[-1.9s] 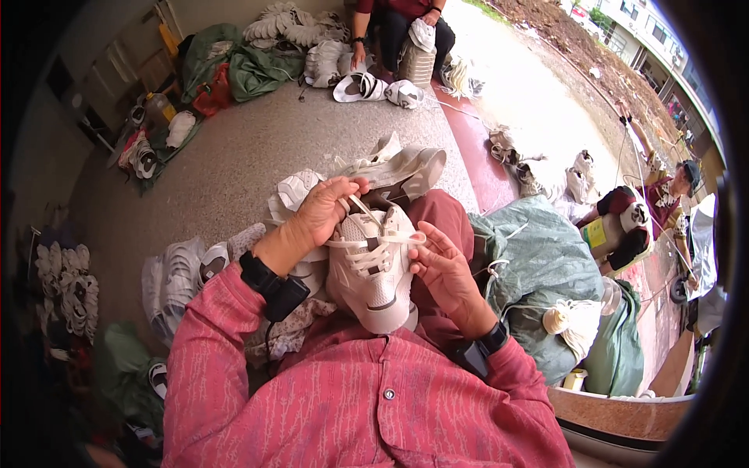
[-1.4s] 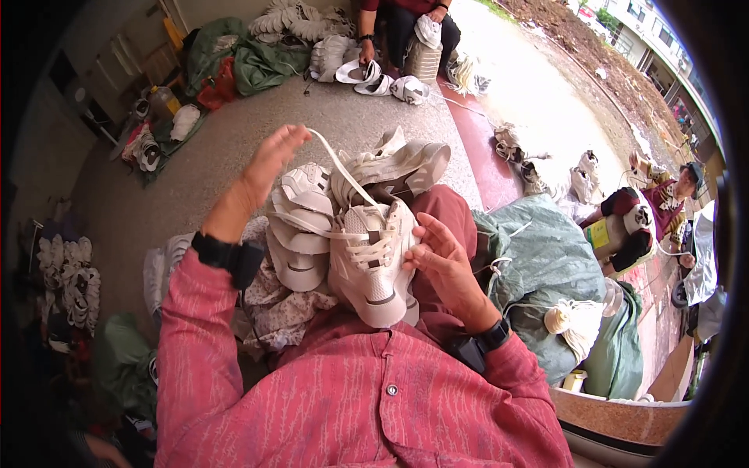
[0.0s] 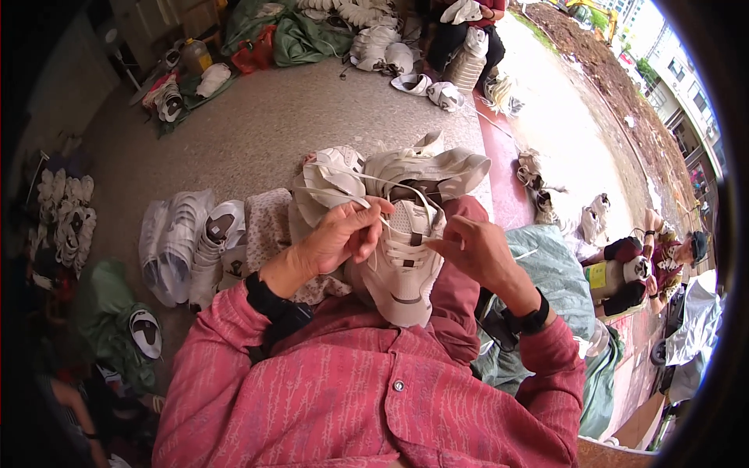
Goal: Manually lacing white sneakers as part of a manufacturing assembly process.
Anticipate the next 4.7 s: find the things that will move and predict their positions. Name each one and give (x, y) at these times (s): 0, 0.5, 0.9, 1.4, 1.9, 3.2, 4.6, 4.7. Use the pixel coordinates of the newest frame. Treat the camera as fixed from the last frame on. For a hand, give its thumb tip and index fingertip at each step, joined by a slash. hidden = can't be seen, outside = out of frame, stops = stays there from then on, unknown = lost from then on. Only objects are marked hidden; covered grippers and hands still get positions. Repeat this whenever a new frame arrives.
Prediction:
white shoelace: (400, 234) (379, 223) (380, 227) (384, 233) (418, 238) (417, 244) (397, 246) (396, 246)
left hand: (373, 205)/(390, 207) (245, 172)/(253, 159) (183, 184)/(192, 171) (201, 181)/(216, 183) (366, 212)/(368, 223) (386, 229)/(380, 231) (413, 190)/(391, 207) (413, 191)/(392, 208)
right hand: (436, 247)/(448, 242) (449, 215)/(448, 208) (412, 204)/(413, 196) (424, 178)/(418, 167) (549, 237)/(545, 229) (407, 231)/(401, 223) (395, 238)/(394, 235) (396, 239)/(393, 237)

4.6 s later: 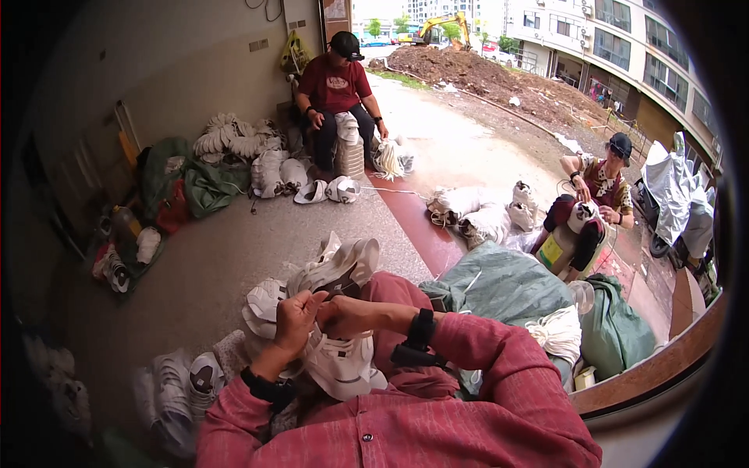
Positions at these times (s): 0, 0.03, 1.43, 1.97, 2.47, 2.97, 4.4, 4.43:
white shoelace: (334, 339) (333, 340) (334, 341) (346, 322) (341, 328) (331, 329) (356, 323) (355, 323)
left hand: (322, 294)/(316, 313) (323, 294)/(317, 313) (311, 342)/(307, 323) (328, 342)/(320, 338) (317, 345)/(311, 340) (306, 341)/(303, 341) (321, 326)/(326, 325) (320, 325)/(325, 324)
right hand: (330, 334)/(329, 332) (332, 335)/(329, 334) (325, 324)/(325, 325) (369, 265)/(357, 273) (347, 286)/(338, 282) (348, 277)/(335, 277) (402, 284)/(406, 269) (401, 283)/(406, 266)

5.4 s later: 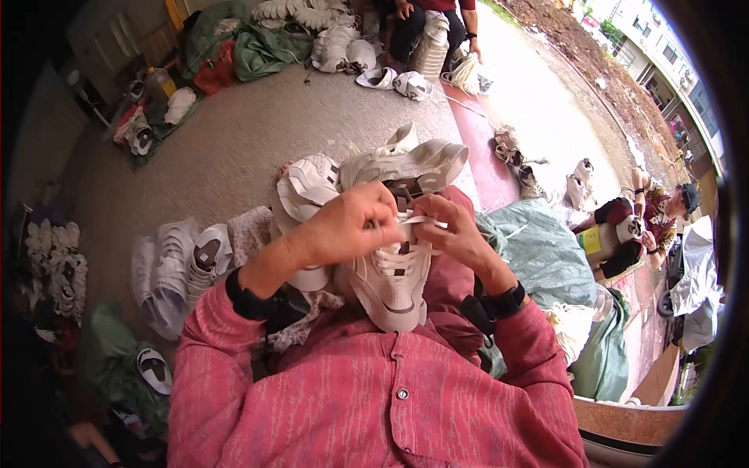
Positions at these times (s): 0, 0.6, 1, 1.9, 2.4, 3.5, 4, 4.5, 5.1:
white shoelace: (400, 240) (397, 233) (399, 237) (397, 242) (401, 235) (386, 247) (381, 245) (374, 243) (380, 245)
left hand: (396, 244)/(387, 235) (362, 197)/(378, 182) (371, 239)/(373, 226) (377, 248)/(369, 231) (377, 241)/(369, 237) (359, 237)/(349, 234) (356, 233)/(352, 227) (346, 236)/(340, 244) (357, 237)/(350, 233)
right hand: (420, 231)/(419, 214) (398, 207)/(396, 202) (406, 208)/(400, 206) (398, 213)/(398, 204) (418, 199)/(412, 201) (385, 232)/(380, 226) (388, 234)/(380, 227) (387, 231)/(380, 225) (389, 236)/(385, 230)

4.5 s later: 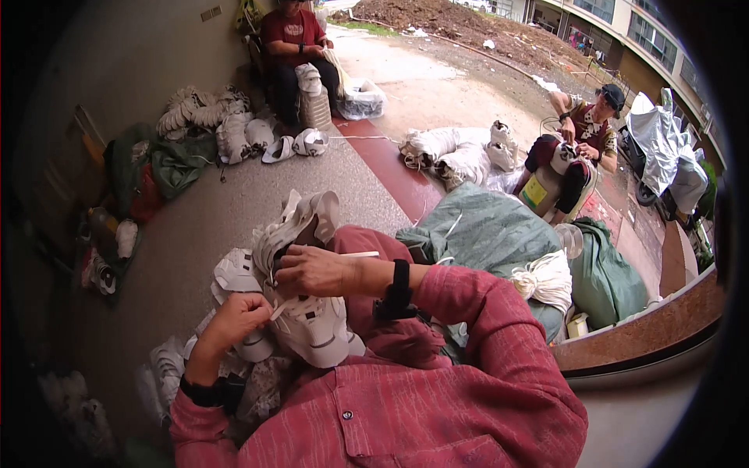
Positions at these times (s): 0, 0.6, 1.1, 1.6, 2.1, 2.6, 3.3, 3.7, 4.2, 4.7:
white shoelace: (293, 309) (298, 308) (306, 310) (305, 307) (288, 310) (297, 304) (308, 305) (315, 293) (316, 298) (313, 292)
left hand: (269, 312)/(268, 320) (277, 310)/(271, 308) (282, 311)/(278, 298) (279, 306)/(277, 303) (263, 298)/(260, 307) (269, 298)/(270, 310) (279, 297)/(281, 311) (281, 269)/(285, 265) (286, 279)/(293, 268) (300, 269)/(304, 264)
right hand: (297, 295)/(290, 293) (302, 298)/(296, 294) (308, 297)/(291, 294) (300, 297)/(293, 294) (279, 301)/(283, 295) (284, 289)/(283, 291) (292, 294)/(298, 291) (295, 273)/(291, 270) (301, 265)/(303, 260) (341, 261)/(344, 283)

